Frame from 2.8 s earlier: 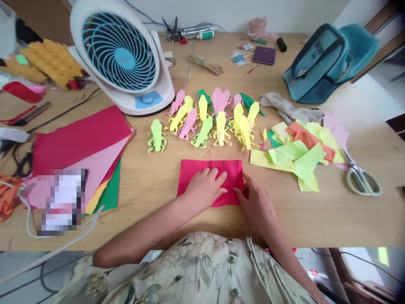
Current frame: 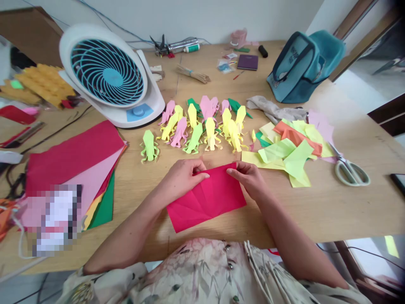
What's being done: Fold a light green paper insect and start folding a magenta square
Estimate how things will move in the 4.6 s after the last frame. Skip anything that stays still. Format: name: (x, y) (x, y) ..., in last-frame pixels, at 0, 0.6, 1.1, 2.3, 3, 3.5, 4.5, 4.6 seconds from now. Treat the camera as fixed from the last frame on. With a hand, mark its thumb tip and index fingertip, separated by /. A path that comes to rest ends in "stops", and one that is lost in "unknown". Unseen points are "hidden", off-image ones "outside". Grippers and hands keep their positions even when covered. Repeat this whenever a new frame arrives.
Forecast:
folded magenta paper sheet: (206, 197) (205, 196) (207, 198) (209, 187) stops
left hand: (208, 175)/(204, 178) (208, 174)/(203, 178) (208, 177)/(205, 180) (196, 172)/(191, 176) (193, 173)/(187, 178) (189, 171)/(187, 173) (191, 169)/(184, 173) (191, 167)/(183, 171)
right hand: (227, 171)/(229, 174) (227, 170)/(229, 175) (226, 170)/(230, 176) (234, 167)/(237, 174) (235, 165)/(237, 169) stops

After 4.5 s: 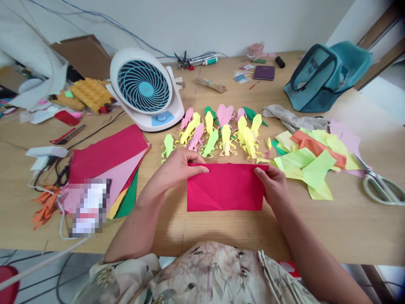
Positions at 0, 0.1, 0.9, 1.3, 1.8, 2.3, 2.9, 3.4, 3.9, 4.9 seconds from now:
folded magenta paper sheet: (226, 187) (226, 187) (223, 206) (224, 204) stops
left hand: (209, 170)/(203, 174) (210, 169)/(202, 172) (203, 183)/(202, 184) (204, 184)/(204, 183) (216, 192)/(221, 189) (233, 203)/(228, 190) (235, 204)/(232, 186) (231, 204)/(234, 185) (232, 206)/(232, 186) (232, 208)/(230, 186)
right hand: (254, 168)/(255, 174) (254, 168)/(255, 175) (244, 185)/(254, 193) (243, 185)/(246, 191) (243, 185)/(244, 188) (243, 185)/(243, 185) (253, 197)/(247, 184) (219, 200)/(227, 180) (235, 218)/(239, 194) (232, 188)/(222, 176)

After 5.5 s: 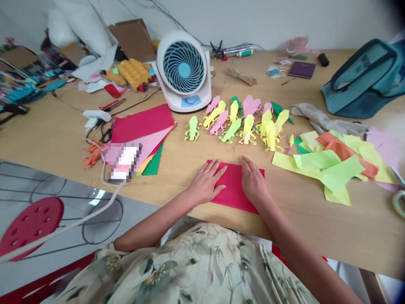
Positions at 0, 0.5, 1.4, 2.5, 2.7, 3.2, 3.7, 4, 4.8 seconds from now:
left hand: (225, 186)/(226, 167) (231, 184)/(226, 169) (233, 181)/(238, 170) (233, 184)/(241, 170) (233, 185)/(239, 171) (231, 182)/(236, 168) (220, 189)/(223, 171) (210, 189)/(213, 172) (225, 186)/(228, 171)
right hand: (245, 172)/(238, 158) (244, 172)/(238, 159) (243, 172)/(238, 157) (245, 189)/(235, 184) (239, 167)/(235, 156) (240, 175)/(238, 162) (239, 174)/(239, 162) (242, 176)/(244, 162) (227, 189)/(230, 172)

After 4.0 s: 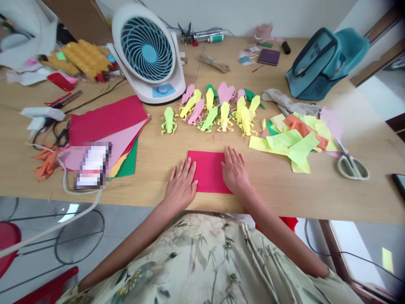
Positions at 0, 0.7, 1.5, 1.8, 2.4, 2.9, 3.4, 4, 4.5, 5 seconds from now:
folded magenta paper sheet: (215, 171) (214, 170) (213, 169) (215, 172) (208, 171) (207, 171) (206, 169) (204, 171) (206, 171) (210, 169)
left hand: (195, 180)/(195, 163) (209, 174)/(209, 160) (217, 175)/(215, 157) (234, 188)/(240, 170) (225, 171)/(220, 154) (215, 198)/(218, 188) (210, 206)/(223, 194) (211, 215)/(222, 195) (215, 228)/(225, 201) (216, 188)/(217, 178)
right hand: (223, 162)/(225, 149) (210, 177)/(212, 160) (306, 169)/(310, 161) unknown

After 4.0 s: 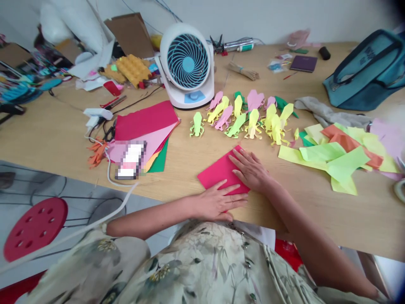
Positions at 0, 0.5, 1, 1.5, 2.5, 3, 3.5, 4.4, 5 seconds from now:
scissors with pale handles: (401, 179) (401, 179) (401, 179) (401, 179) outside outside (295, 237) (264, 247) (266, 244)
left hand: (235, 223)/(248, 203) (238, 237)/(250, 210) (241, 195)/(243, 185) (241, 197)/(242, 174) (243, 183)/(246, 166) (244, 184)/(244, 166) (245, 177)/(242, 163) unknown
right hand: (234, 170)/(230, 156) (235, 167)/(229, 153) (234, 172)/(229, 157) (242, 163)/(237, 150) (395, 186)/outside outside/(399, 204) (295, 248)/(267, 241) (273, 250)/(256, 264) (277, 246)/(254, 255)

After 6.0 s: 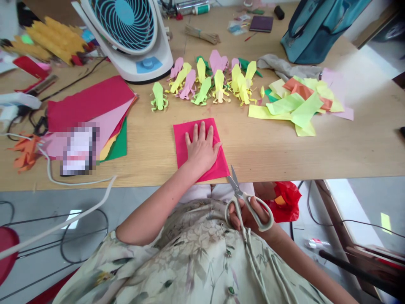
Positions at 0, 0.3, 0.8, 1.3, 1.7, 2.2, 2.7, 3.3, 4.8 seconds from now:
scissors with pale handles: (242, 198) (240, 198) (238, 197) (236, 197) (234, 196) stops
left hand: (219, 142)/(211, 126) (224, 149)/(216, 135) stops
right hand: (251, 196)/(231, 212) (250, 197)/(230, 213) (249, 198)/(224, 209) (247, 198)/(223, 210) (245, 195)/(227, 210) (248, 197)/(229, 212) (247, 198)/(230, 212) (246, 199)/(230, 212) (242, 197)/(225, 209)

